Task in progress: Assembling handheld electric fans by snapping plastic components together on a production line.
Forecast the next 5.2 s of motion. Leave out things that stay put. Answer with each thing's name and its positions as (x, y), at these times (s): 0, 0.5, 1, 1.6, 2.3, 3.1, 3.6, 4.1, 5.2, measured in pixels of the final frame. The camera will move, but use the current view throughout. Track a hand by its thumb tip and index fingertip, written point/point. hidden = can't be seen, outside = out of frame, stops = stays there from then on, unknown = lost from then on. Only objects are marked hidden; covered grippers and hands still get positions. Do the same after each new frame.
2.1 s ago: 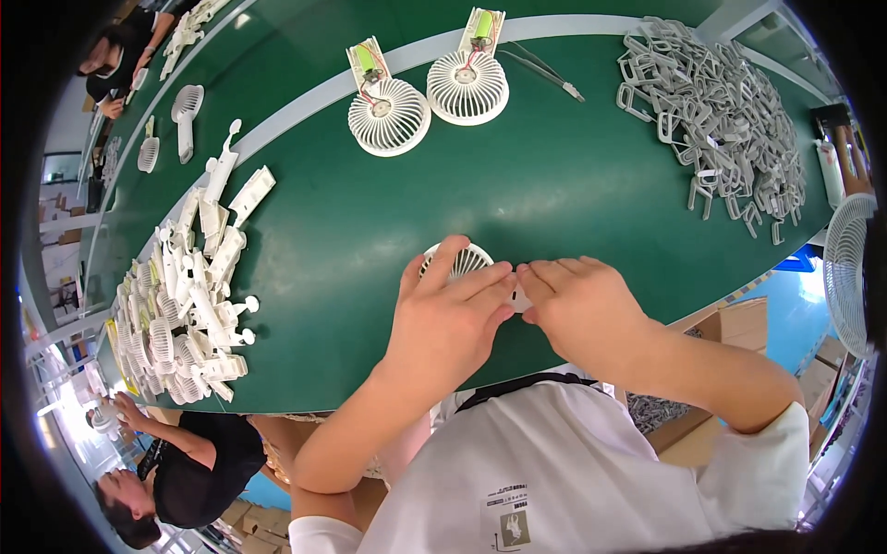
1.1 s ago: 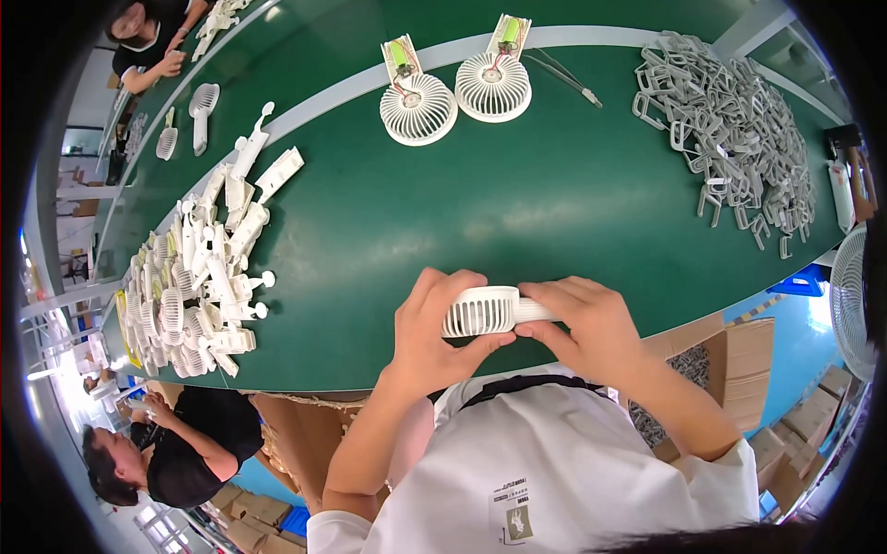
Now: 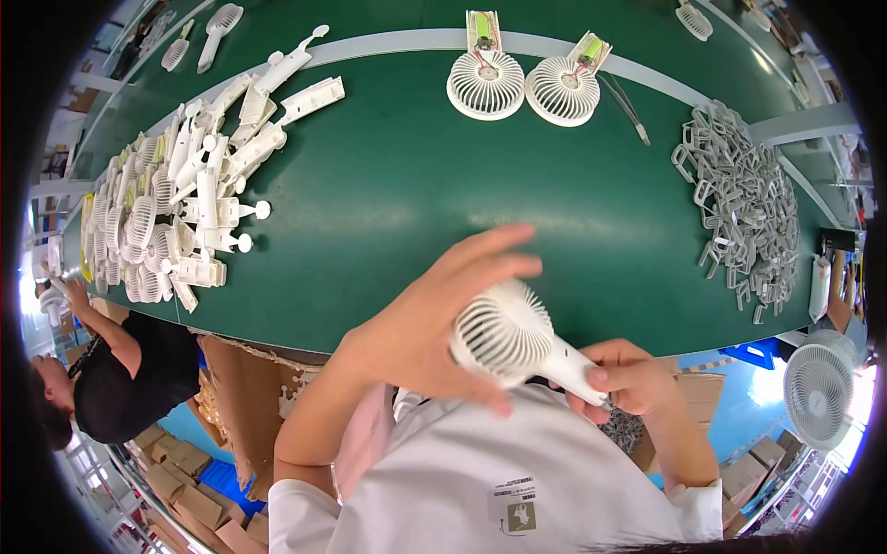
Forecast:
white handheld fan: (524, 346) (488, 220) (504, 135) (475, 233) (499, 254) (472, 229) (496, 236) outside outside
left hand: (522, 375)/(526, 281) (534, 218)/(480, 169) (557, 94)/(510, 85) (360, 164)/(451, 115) (435, 176)/(493, 153) (606, 207)/(593, 129) (487, 181)/(450, 74) (290, 173)/(242, 142) (210, 242)/(184, 251)
right hand: (583, 365)/(554, 374) (508, 259)/(513, 216) (515, 178)/(521, 143) (522, 330)/(540, 257) (545, 334)/(527, 312) (517, 293)/(537, 253) (528, 297)/(550, 256) (530, 4)/(566, 11) (207, 136)/(187, 135)

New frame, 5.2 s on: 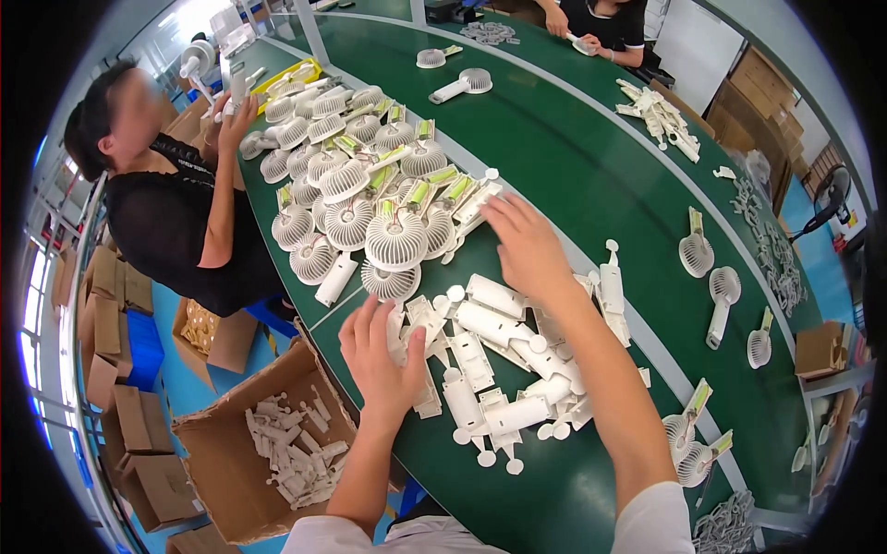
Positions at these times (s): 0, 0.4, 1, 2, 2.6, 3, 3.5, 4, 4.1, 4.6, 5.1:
white handheld fan with green battery: (759, 342) (759, 342) (759, 342) (707, 272) (605, 398) (526, 499) (533, 502) (540, 505) (540, 503) (542, 495) (563, 485)
white handle cover with round tip: (478, 208) (473, 272) (617, 518) (601, 501) (648, 548) outside outside outside (697, 549) (651, 531) (651, 546)
gray U-shaped plastic clip: hidden hidden hidden hidden hidden hidden (612, 503) (612, 503) (612, 503) (625, 509) (617, 528)
gray U-shaped plastic clip: hidden hidden hidden hidden hidden hidden (633, 548) (688, 551) (691, 544) hidden hidden
left hand: (420, 331)/(389, 303) (401, 337)/(372, 313) (477, 180)/(470, 169) (732, 330)/(732, 290) (607, 450)/(637, 406) (542, 526)/(572, 511) (561, 531)/(589, 516) (562, 531)/(591, 517) unknown
right hand: (498, 245)/(487, 220) (493, 303)/(502, 277) (639, 512)/(596, 494) (602, 497)/(573, 487) (642, 548)/(666, 540) (696, 552)/(702, 552) (647, 553)/(657, 541) (691, 547)/(699, 542) (690, 545)/(699, 539) (637, 539)/(645, 524) (631, 544)/(643, 529)

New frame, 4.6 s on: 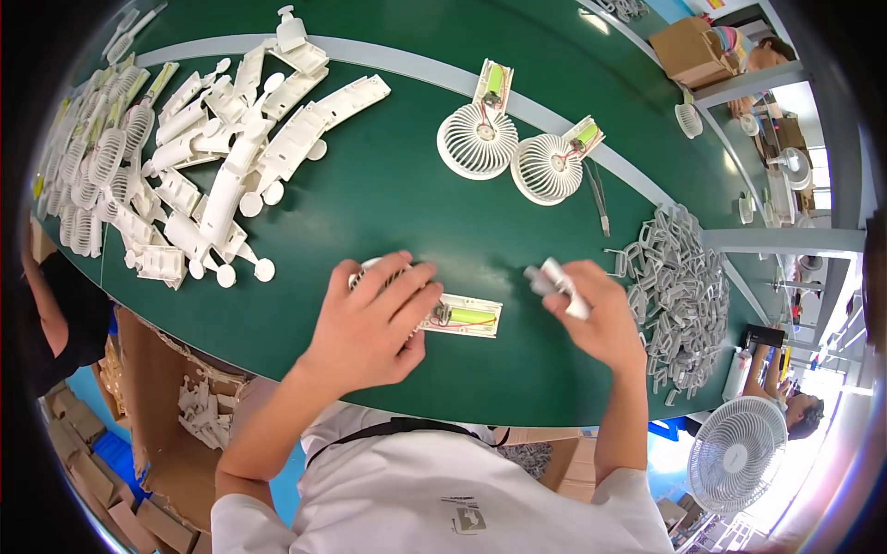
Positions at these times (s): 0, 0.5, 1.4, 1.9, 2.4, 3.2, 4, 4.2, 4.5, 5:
white handheld fan with green battery: (423, 306) (442, 280) (439, 282) (463, 302) (453, 291) (457, 294) (476, 316) (476, 311) (475, 317) (488, 311)
white handle cover with round tip: (563, 287) (579, 308) (536, 327) (574, 312) (509, 298) (501, 240) (443, 245) (472, 214) (455, 216) (501, 278)
gray U-shaped plastic clip: (536, 280) (544, 307) (518, 315) (521, 345) (505, 362) (493, 375) (450, 388) (443, 387) (438, 383) (470, 369)
left hand: (407, 325)/(431, 287) (452, 310)/(452, 253) (459, 306)/(451, 252) (484, 313)/(498, 261) (448, 299)/(463, 271) (424, 317)/(473, 304) (407, 321)/(463, 317) (405, 315)/(457, 313) (401, 316)/(454, 311) (401, 319)/(448, 305)
right hand: (550, 305)/(547, 279) (550, 317)/(552, 289) (510, 335)/(521, 293) (538, 329)/(545, 305) (484, 302)/(490, 298) (459, 281)/(497, 264) (465, 265)/(458, 231) (455, 276)/(464, 237) (454, 279)/(458, 240) (472, 308)/(476, 240)

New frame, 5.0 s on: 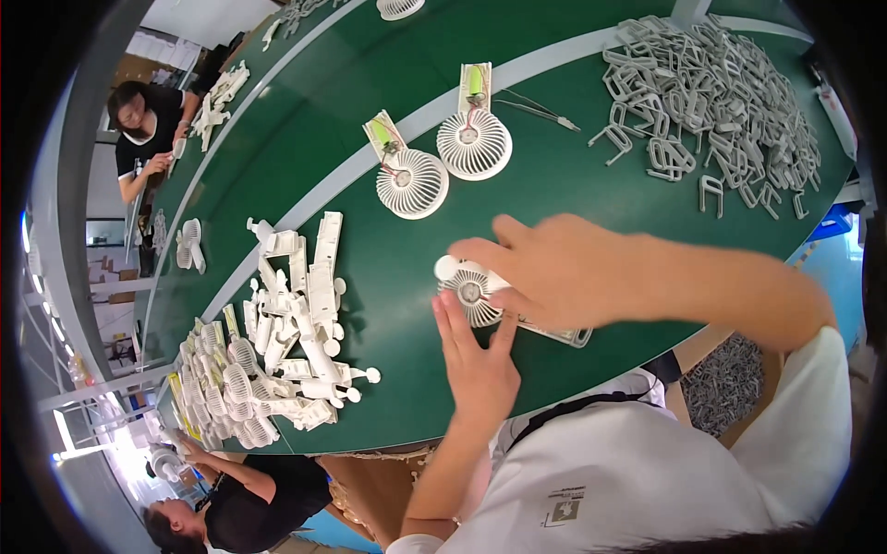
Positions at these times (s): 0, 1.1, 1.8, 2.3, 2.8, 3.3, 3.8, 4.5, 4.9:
white handheld fan with green battery: (502, 305) (507, 308) (510, 310) (521, 293) (527, 328) (483, 47) (318, 90) stops
white handheld fan with green battery: (401, 6) (401, 6) (401, 6) (401, 6) (401, 6) (401, 6) (401, 6) (286, 99) (254, 142)
white handle cover with round tip: (482, 277) (516, 308) (536, 316) (538, 294) (555, 320) (510, 66) (326, 95) stops
gray U-shaped plastic clip: (578, 335) hidden hidden hidden hidden (568, 132) (334, 105) stops
gray U-shaped plastic clip: hidden hidden hidden hidden hidden hidden (606, 140) (606, 140) (602, 276)
left hand: (488, 340)/(509, 305) (492, 349)/(494, 326) (518, 323)/(520, 295) (508, 320)/(479, 257) (526, 357)/(477, 318) (388, 326)/(345, 309) (346, 257)/(328, 241) (290, 94)/(259, 113) (248, 166)/(231, 160)
right hand: (503, 305)/(460, 258) (530, 343)/(488, 295) (552, 322)/(537, 286) (547, 317)/(530, 286) (546, 348)/(537, 318) (477, 82)/(506, 123) (466, 16)/(475, 7) (627, 241)/(600, 190) (610, 302)/(581, 264)

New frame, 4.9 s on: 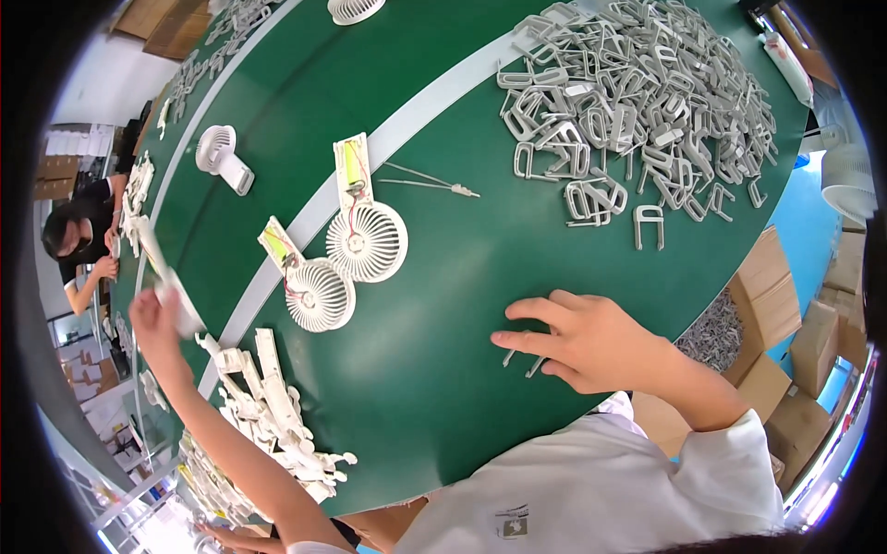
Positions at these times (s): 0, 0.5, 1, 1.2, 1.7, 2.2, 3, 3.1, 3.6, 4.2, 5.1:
white handheld fan with green battery: (169, 281) (436, 404) (449, 393) (433, 399) (433, 399) (433, 399) (457, 382) (458, 380) (446, 395) (451, 391) (456, 385)
white handle cover with round tip: (270, 360) (270, 360) (270, 360) (270, 360) (233, 395) (551, 373) (485, 343) (475, 322) (427, 351) (421, 336) (474, 378)
gray U-shaped plastic clip: (528, 356) (519, 371) (506, 363) (520, 368) (520, 368) (520, 368) (540, 395) (541, 395) (526, 418) (530, 412) hidden
left hand: (175, 295)/(159, 289) (459, 406)/(413, 384) (469, 403)/(418, 380) (384, 397)/(338, 388) (243, 400)/(246, 384) (473, 431)/(448, 428) (465, 402)/(473, 379) (466, 402)/(475, 376) (467, 402)/(474, 382) (471, 397)/(479, 376) (486, 402)/(472, 383)
right hand: (547, 360)/(506, 341) (533, 385)/(507, 360) (520, 381)/(489, 355) (535, 349)/(512, 305) (566, 386)/(549, 357) (537, 416)/(521, 376) (485, 371)/(480, 354) (475, 363)/(471, 344) (431, 364)/(407, 346) (447, 361)/(403, 329) (504, 407)/(449, 387)

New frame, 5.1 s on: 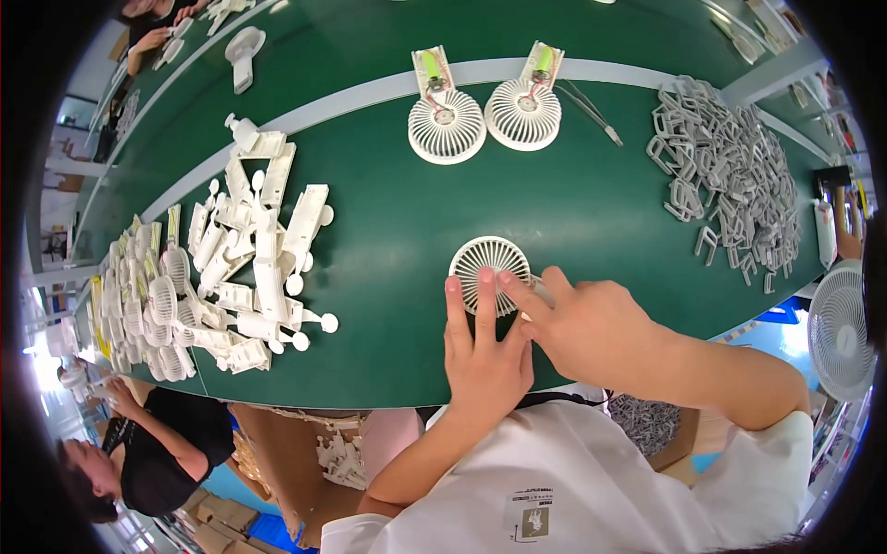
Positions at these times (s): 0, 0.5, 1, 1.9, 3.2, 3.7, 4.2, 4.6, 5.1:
white handheld fan with green battery: (516, 288) (523, 288) (522, 287) (521, 312) (517, 289) (508, 334) (500, 310) (528, 200) outside
white handle cover with round tip: (534, 291) (544, 300) (546, 305) (548, 311) (554, 289) (561, 353) (555, 328) (578, 230) (567, 7)
gray U-shaped plastic clip: hidden hidden hidden hidden (605, 299) (629, 384) (620, 351) (628, 280) (578, 29)
left hand: (519, 328)/(526, 298) (523, 319)/(531, 288) (512, 312)/(521, 294) (514, 326)/(490, 273) (395, 289)/(395, 261) (536, 388)/(488, 291) (533, 363)/(498, 280) (498, 309)/(457, 245) (405, 100)/(394, 57)
right hand: (545, 335)/(512, 284) (553, 331)/(550, 286) (547, 328)/(545, 296) (556, 331)/(554, 291) (580, 312)/(575, 262) (594, 413)/(596, 343) (601, 372)/(591, 317) (617, 240)/(599, 250) (646, 6)/(645, 4)

